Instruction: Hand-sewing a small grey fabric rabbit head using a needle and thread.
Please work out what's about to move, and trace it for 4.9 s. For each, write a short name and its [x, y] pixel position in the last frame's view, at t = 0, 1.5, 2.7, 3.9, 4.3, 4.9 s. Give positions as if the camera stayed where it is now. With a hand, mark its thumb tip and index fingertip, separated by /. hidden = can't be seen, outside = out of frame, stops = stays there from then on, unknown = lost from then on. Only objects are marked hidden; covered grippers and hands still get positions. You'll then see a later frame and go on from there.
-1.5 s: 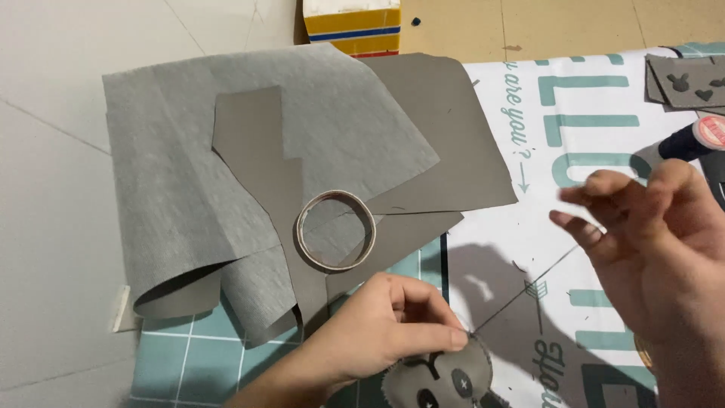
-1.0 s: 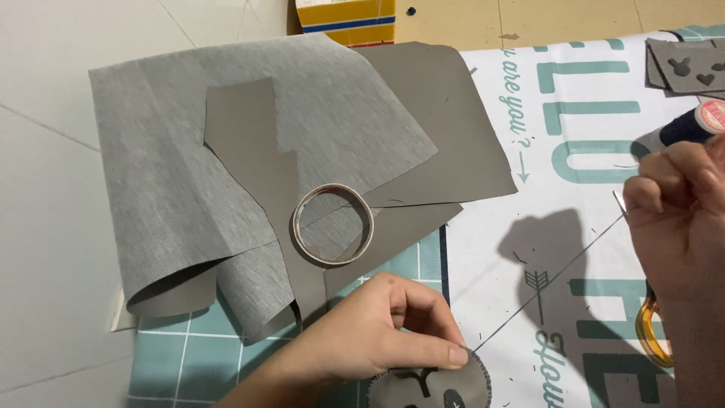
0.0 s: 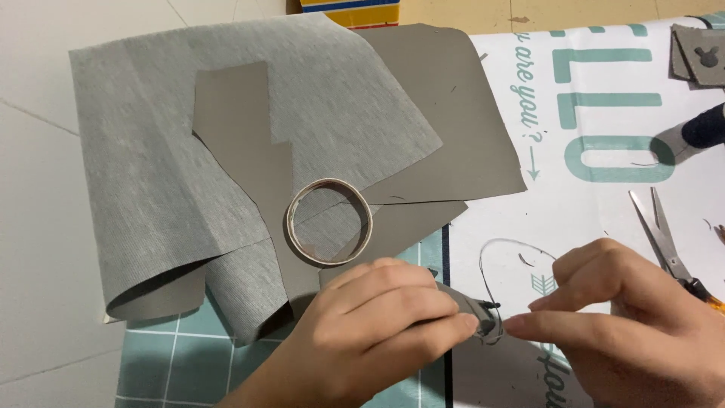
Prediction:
grey fabric rabbit head: [473, 317] [447, 382] [431, 375] [445, 378] [436, 392] [453, 383]
sewing needle with dark thread: [501, 326] [479, 337] [465, 317] [468, 326] [554, 268] [480, 329]
left hand: [450, 326]/[467, 324] [459, 347]/[464, 344] [451, 323]/[450, 323] [469, 327]/[463, 329] [464, 348]/[461, 347] [477, 334]/[473, 341]
right hand: [541, 305]/[511, 324] [502, 320]/[484, 329] [483, 316]/[474, 312] [492, 319]/[481, 329] [588, 213]/[603, 257] [502, 311]/[494, 299]

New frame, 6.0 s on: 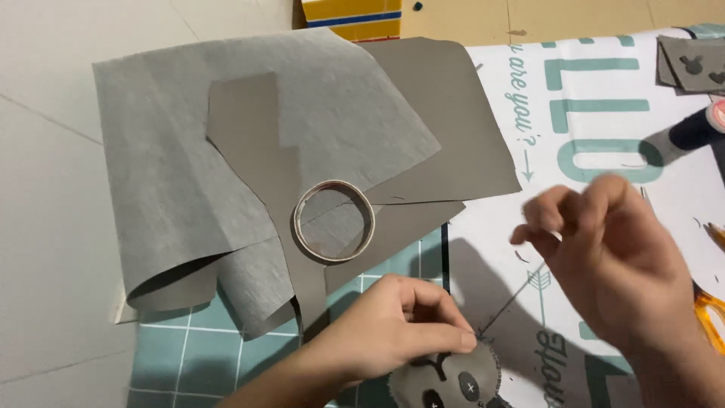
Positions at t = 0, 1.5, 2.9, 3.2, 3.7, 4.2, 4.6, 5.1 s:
grey fabric rabbit head: [446, 379] [452, 397] [439, 289] [447, 279] [453, 283] [440, 288] [446, 301] [441, 305]
sewing needle with dark thread: [555, 240] [650, 211] [479, 263] [489, 251] [479, 257] [462, 272] [533, 243] [627, 206]
left hand: [478, 344]/[467, 347] [483, 374]/[476, 369] [466, 311]/[453, 256] [459, 288]/[427, 241] [449, 273]/[445, 269] [446, 284]/[431, 271] [444, 284]/[442, 275] [442, 287]/[447, 284]
right hand: [578, 240]/[588, 242] outside [487, 274]/[485, 288] [495, 263]/[495, 280] [487, 269]/[485, 282] [471, 282]/[466, 290] [526, 242]/[515, 209] [655, 156]/[650, 133]

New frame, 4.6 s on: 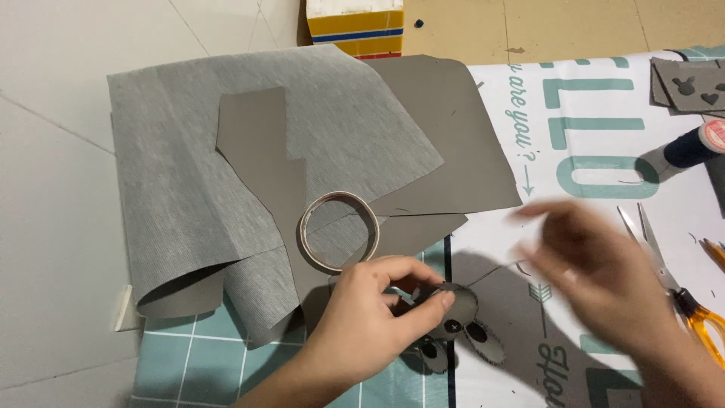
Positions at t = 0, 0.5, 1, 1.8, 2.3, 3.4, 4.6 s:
grey fabric rabbit head: [451, 315] [446, 319] [472, 307] [493, 307] [492, 306] [464, 321] [478, 300]
sewing needle with dark thread: [535, 259] [627, 223] [502, 294] [503, 309] [502, 310] [492, 304] [509, 335]
left hand: [449, 298]/[446, 289] [447, 301]/[452, 299] [462, 301]/[468, 289] [468, 303]/[479, 305] [469, 305]/[477, 304] [468, 311]/[469, 306] [456, 333]/[477, 328]
right hand: [528, 257]/[518, 225] [652, 176]/[647, 153] [532, 262]/[512, 289] [541, 275]/[518, 296] [543, 273]/[517, 295] [522, 280]/[507, 294] [549, 316]/[520, 312]

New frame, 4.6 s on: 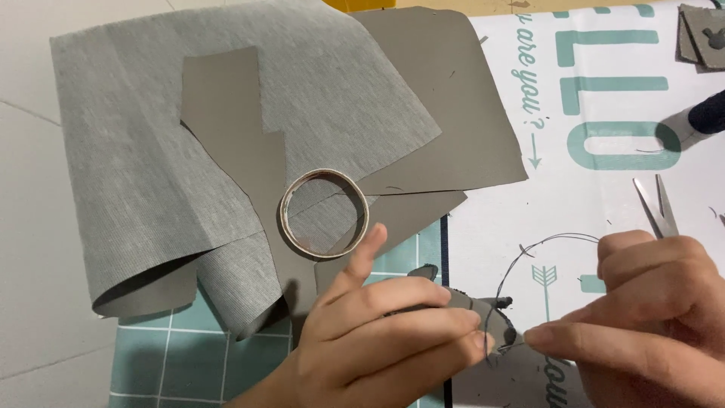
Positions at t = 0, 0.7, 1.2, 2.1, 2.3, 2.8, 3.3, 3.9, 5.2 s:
grey fabric rabbit head: [480, 317] [495, 345] [462, 371] [438, 356] [436, 352] [430, 338] [430, 331] [441, 340] [439, 341]
sewing needle with dark thread: [514, 346] [505, 341] [484, 325] [461, 302] [460, 300] [457, 287] [450, 277] [547, 265] [472, 296]
left hand: [454, 363]/[479, 349] [460, 321]/[470, 346] [469, 329]/[459, 332] [454, 312]/[446, 310] [452, 308]/[445, 307] [448, 295]/[441, 297] [451, 288]/[442, 291] [462, 302]/[454, 301] [464, 313]/[456, 292]
right hand: [563, 324]/[528, 319] [543, 307]/[517, 317] [499, 308]/[496, 320] [476, 300]/[470, 307] [472, 298]/[467, 303] [471, 293]/[459, 293] [469, 281]/[461, 285] [558, 251]/[554, 261] [473, 310]/[486, 327]

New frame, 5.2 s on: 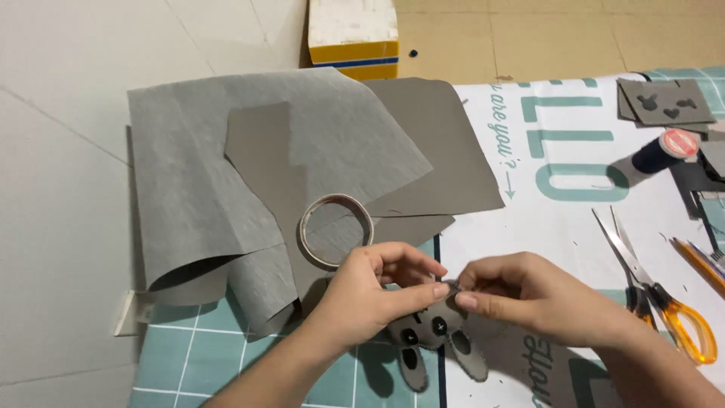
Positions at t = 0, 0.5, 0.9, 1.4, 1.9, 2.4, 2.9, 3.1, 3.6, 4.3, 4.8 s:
grey fabric rabbit head: [431, 321] [432, 265] [427, 274] [443, 247] [455, 285] [458, 308] [455, 316] [457, 317] [459, 312] [454, 312] [453, 309]
sewing needle with dark thread: [458, 289] [467, 240] [459, 242] [463, 248] [468, 254] hidden hidden hidden hidden [467, 274] [463, 259]
left hand: [448, 288]/[443, 277] [414, 241]/[418, 241] [410, 242]/[424, 250] [426, 261]/[427, 226] [445, 280]/[458, 258] [446, 273]/[461, 263] [451, 285]/[462, 276] [454, 287]/[464, 276] [450, 285]/[458, 268] [450, 283]/[461, 273] [460, 305]/[460, 274]
right hand: [458, 299]/[470, 316] [463, 254]/[472, 284] [461, 253]/[466, 283] [488, 247]/[469, 245] [464, 267]/[459, 272] [464, 291]/[435, 273] [456, 320]/[438, 295] [464, 317]/[449, 297] [459, 270]/[454, 285] [466, 295]/[459, 289] [465, 304]/[460, 286]

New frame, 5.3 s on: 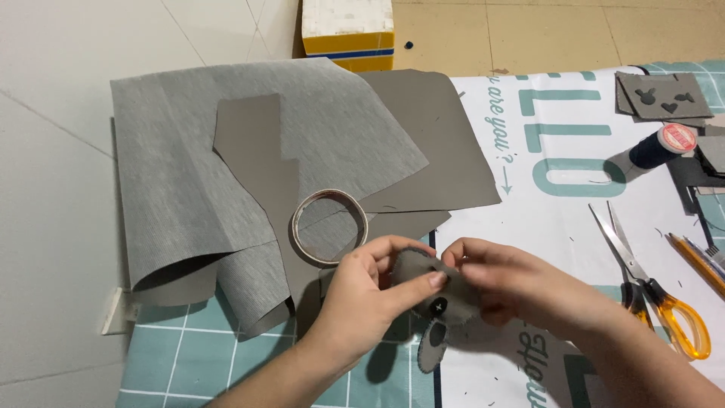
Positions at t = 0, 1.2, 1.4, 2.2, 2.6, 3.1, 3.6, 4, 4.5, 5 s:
grey fabric rabbit head: [436, 290] [435, 285] [433, 285] [434, 293] [430, 284] [426, 282] [446, 330] [439, 308] [430, 294] [425, 290]
left hand: [443, 279]/[434, 255] [423, 256]/[428, 266] [422, 258]/[422, 265] [431, 265]/[434, 272] [422, 260]/[421, 264] [422, 261]/[420, 266] [441, 296]/[434, 302] [442, 286]/[430, 290] [428, 257]/[441, 263] [445, 277]/[438, 272]
right hand: [455, 273]/[453, 279] [450, 266]/[449, 289] [453, 260]/[457, 290] [449, 273]/[449, 285] [451, 257]/[446, 274] [444, 264]/[443, 277] [452, 296]/[462, 310] [453, 279]/[460, 295] [456, 274]/[450, 281] [455, 278]/[447, 282]

